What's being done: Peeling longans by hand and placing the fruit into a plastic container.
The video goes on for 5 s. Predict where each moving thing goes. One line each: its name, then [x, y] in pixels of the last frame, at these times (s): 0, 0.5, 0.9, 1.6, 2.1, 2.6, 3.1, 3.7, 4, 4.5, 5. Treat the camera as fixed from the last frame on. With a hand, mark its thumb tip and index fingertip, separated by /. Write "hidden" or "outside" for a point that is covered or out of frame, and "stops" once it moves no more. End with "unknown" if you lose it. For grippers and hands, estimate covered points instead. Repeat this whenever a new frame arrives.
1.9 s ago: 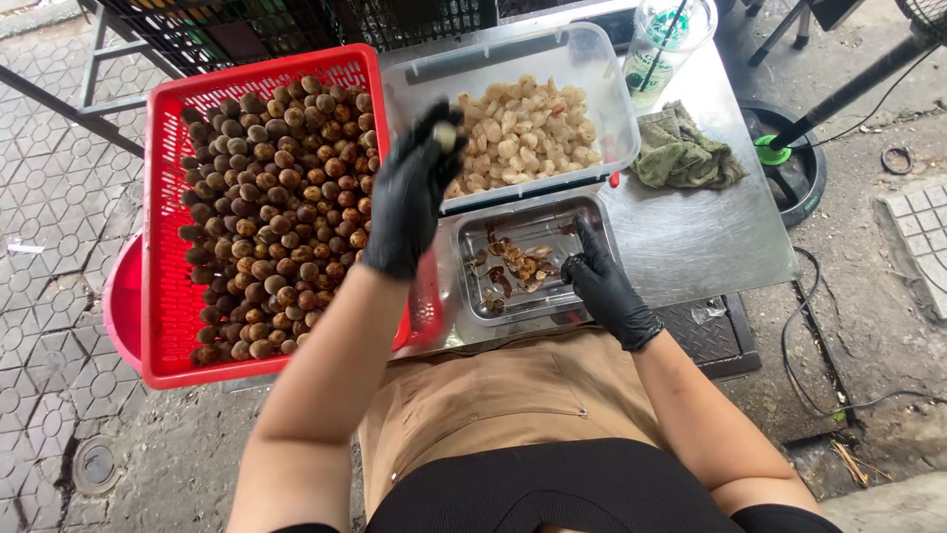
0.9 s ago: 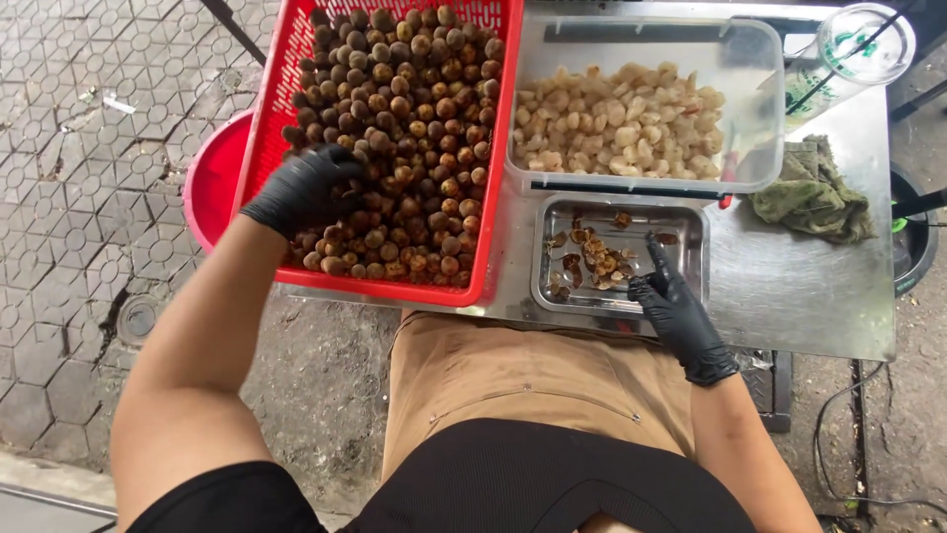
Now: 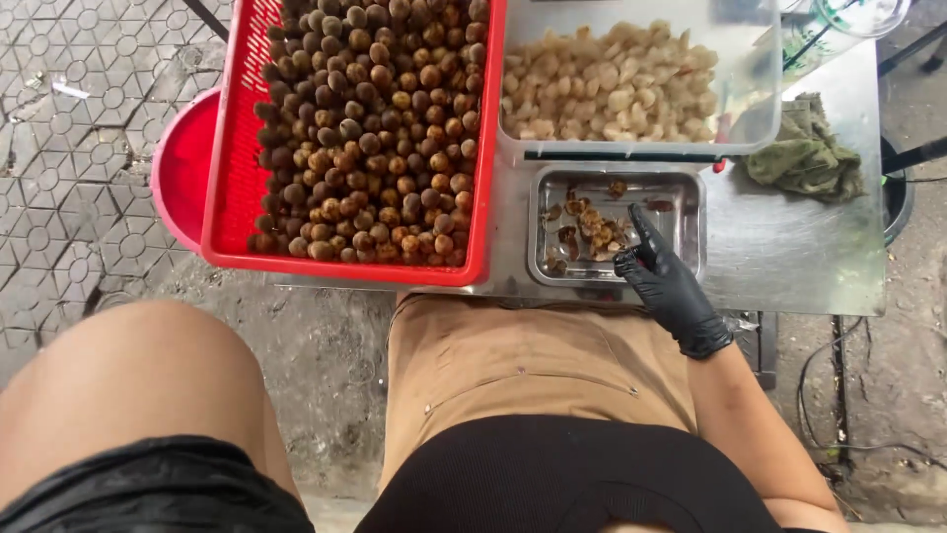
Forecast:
longan fruit: hidden hidden hidden hidden [592, 219] [612, 235] [607, 233] [601, 230] [607, 241] [592, 220] [601, 221]
left hand: [417, 207]/[401, 145] [432, 193]/[418, 133] [418, 174]/[407, 125] [385, 178]/[374, 154] [574, 215]/[592, 198] [595, 238]/[607, 222] [591, 240]/[600, 212] [601, 248]/[598, 204] [610, 259]/[627, 224] [581, 223]/[600, 212] [587, 227]/[599, 201]
right hand: [618, 265]/[634, 211] [612, 281]/[626, 224] [614, 279]/[623, 227] [601, 274]/[605, 226] [645, 278]/[645, 226] [630, 280]/[643, 231] [632, 262]/[632, 227] [635, 279]/[640, 228] [636, 286]/[616, 245] [602, 279]/[604, 234] [616, 266]/[625, 217]

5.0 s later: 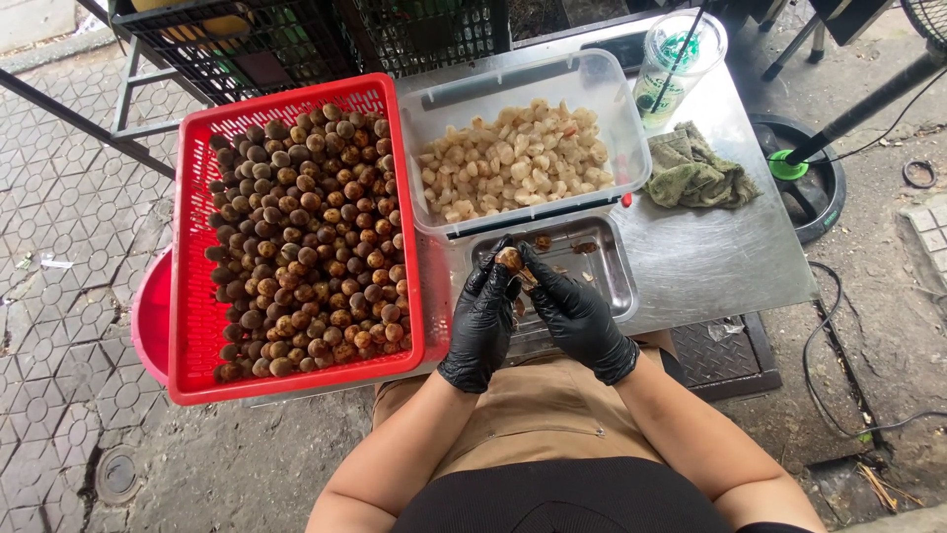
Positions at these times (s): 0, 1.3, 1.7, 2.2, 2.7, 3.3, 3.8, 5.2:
small red-handled knife: hidden [560, 297] hidden hidden hidden hidden hidden [573, 270]
left hand: [499, 268]/[507, 243] [502, 273]/[518, 261] [508, 270]/[527, 252] [504, 267]/[508, 249] [515, 274]/[512, 250] [505, 263]/[519, 252] [503, 254]/[511, 237] [500, 260]/[500, 227]
right hand: [533, 296]/[523, 252] [557, 286]/[545, 257] [563, 274]/[562, 244] [556, 288]/[557, 248] [550, 289]/[531, 253] [537, 293]/[529, 260] [539, 287]/[526, 253] [571, 248]/[559, 217]

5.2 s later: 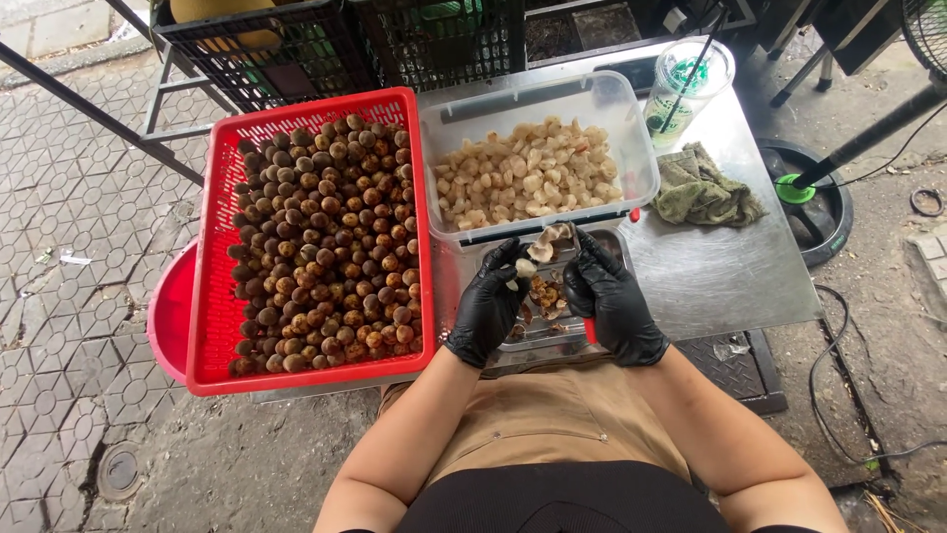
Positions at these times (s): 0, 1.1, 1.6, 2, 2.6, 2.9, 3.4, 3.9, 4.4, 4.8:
small red-handled knife: [583, 281] hidden [574, 308] [576, 316] [547, 291] hidden hidden hidden hidden hidden
longan fruit: hidden hidden hidden hidden [491, 248] [524, 269] [533, 279] [540, 284] [539, 283] [548, 278]
left hand: [512, 269]/[513, 238] [417, 182]/[407, 153] [374, 273]/[370, 253] [412, 263]/[400, 245] [481, 263]/[486, 229] [526, 283]/[516, 229] [539, 296]/[512, 232] [544, 302]/[517, 237] [545, 299]/[523, 238] [549, 295]/[529, 237]
right hand: [582, 260]/[571, 230] [579, 293]/[575, 283] [561, 308]/[558, 303] [565, 312]/[557, 307] [541, 312]/[531, 261] [562, 307]/[552, 261] [567, 312]/[552, 275] [574, 318]/[558, 275] [566, 310]/[552, 272] [574, 298]/[565, 271]

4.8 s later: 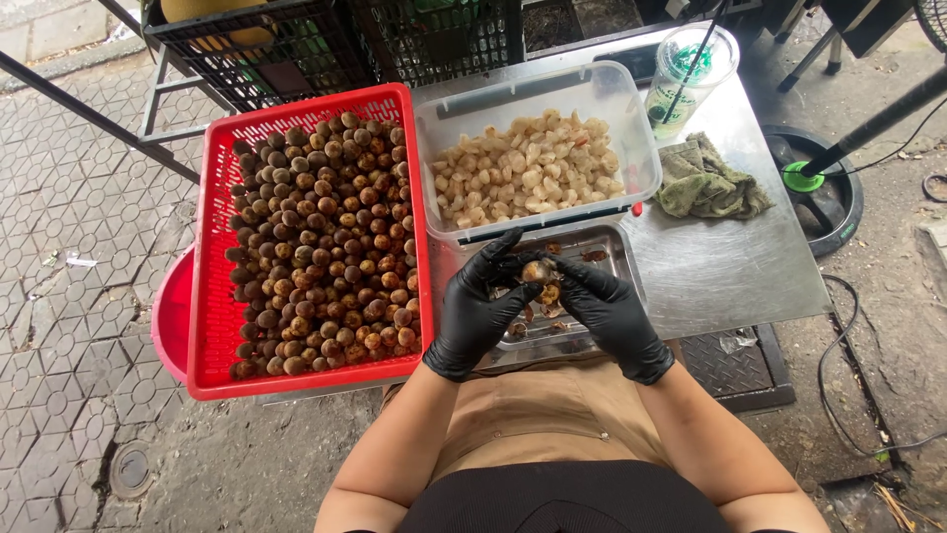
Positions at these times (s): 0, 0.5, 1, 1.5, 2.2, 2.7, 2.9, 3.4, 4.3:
small red-handled knife: hidden [576, 286] hidden hidden [562, 324] [571, 311] [575, 309] [596, 303] hidden
longan fruit: [536, 272] [526, 270] [524, 278] [519, 268] [524, 265] [520, 268] [518, 267] [517, 261] [520, 256]
left hand: [536, 289]/[514, 231] [530, 290]/[517, 242] [536, 296]/[525, 267] [521, 278]/[520, 254] [515, 262]/[529, 244] [513, 264]/[521, 241] [512, 273]/[519, 241] [515, 270]/[513, 239] [516, 261]/[524, 246]
right hand: [563, 292]/[554, 264] [573, 298]/[557, 264] [559, 312]/[541, 280] [548, 306]/[539, 262] [563, 285]/[542, 275] [573, 276]/[554, 254] [580, 271]/[562, 252] [605, 263]/[590, 246] [553, 291]/[536, 254]

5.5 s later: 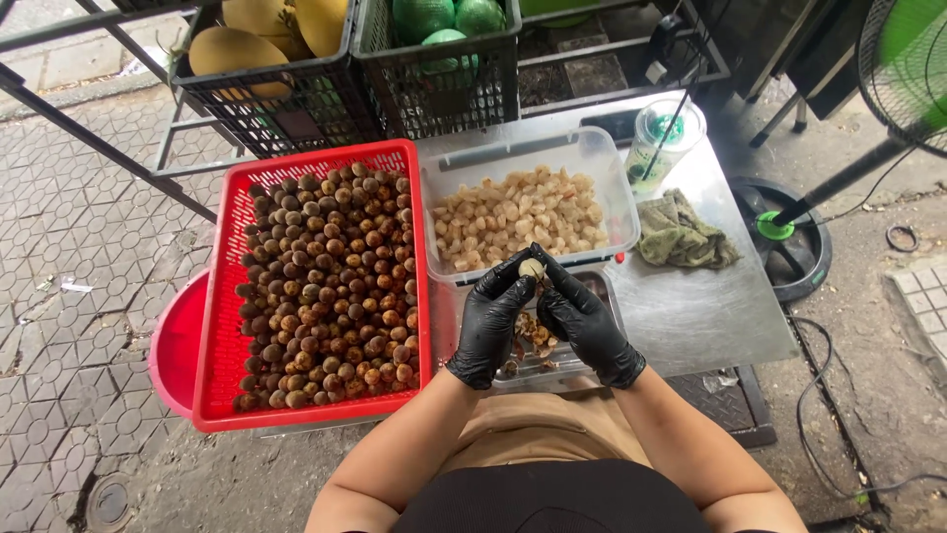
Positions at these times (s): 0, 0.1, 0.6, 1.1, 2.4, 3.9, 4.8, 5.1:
small red-handled knife: hidden hidden hidden [578, 230] hidden hidden hidden [559, 310]
longan fruit: [531, 269] [529, 263] [531, 230] hidden hidden hidden hidden hidden
left hand: [530, 280]/[530, 251] [529, 275]/[529, 248] [513, 230]/[530, 217] [441, 167]/[429, 147] [516, 279]/[522, 258] [506, 278]/[516, 265] [509, 265]/[519, 254] [490, 260]/[524, 261]
right hand: [544, 299]/[534, 255] [539, 288]/[532, 251] [539, 245]/[530, 219] [569, 196]/[564, 175] [546, 312]/[535, 269] [548, 324]/[530, 277] [543, 288]/[532, 256] [551, 278]/[528, 256]

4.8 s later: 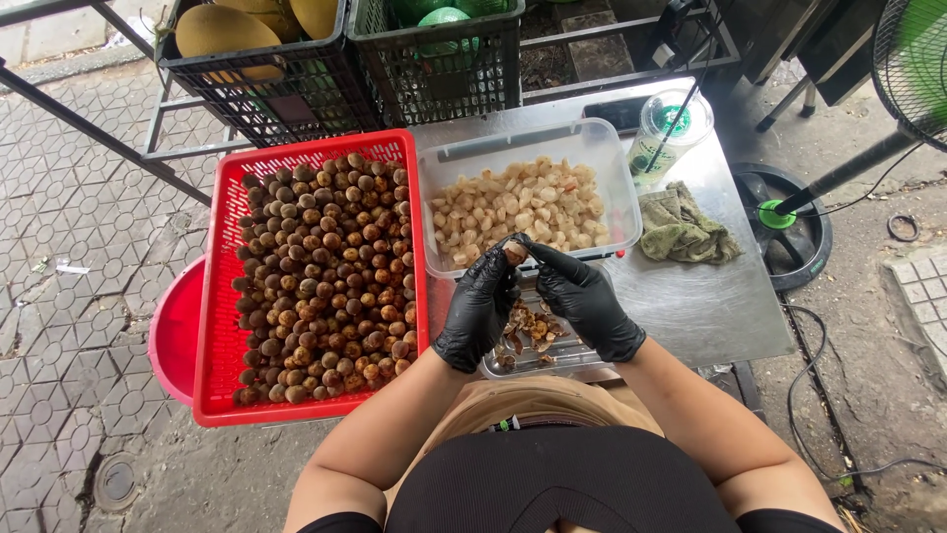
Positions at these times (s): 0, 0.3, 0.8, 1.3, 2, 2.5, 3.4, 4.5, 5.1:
longan fruit: [513, 252] [519, 251] [501, 262] [508, 273] [522, 258] [518, 259] [527, 250] [491, 247] [503, 247]
left hand: [510, 253]/[520, 242] [490, 249]/[525, 249] [491, 258]/[504, 245] [498, 280]/[524, 272] [520, 275]/[516, 244] [521, 274]/[514, 249] [516, 256]/[523, 234] [473, 222]/[489, 204] [472, 219]/[509, 201]
right hand: [544, 277]/[533, 245] [553, 268]/[530, 244] [566, 275]/[546, 247] [573, 285]/[562, 265] [548, 293]/[538, 243] [542, 287]/[530, 244] [553, 270]/[535, 244] [555, 299]/[539, 259] [522, 270]/[507, 233]

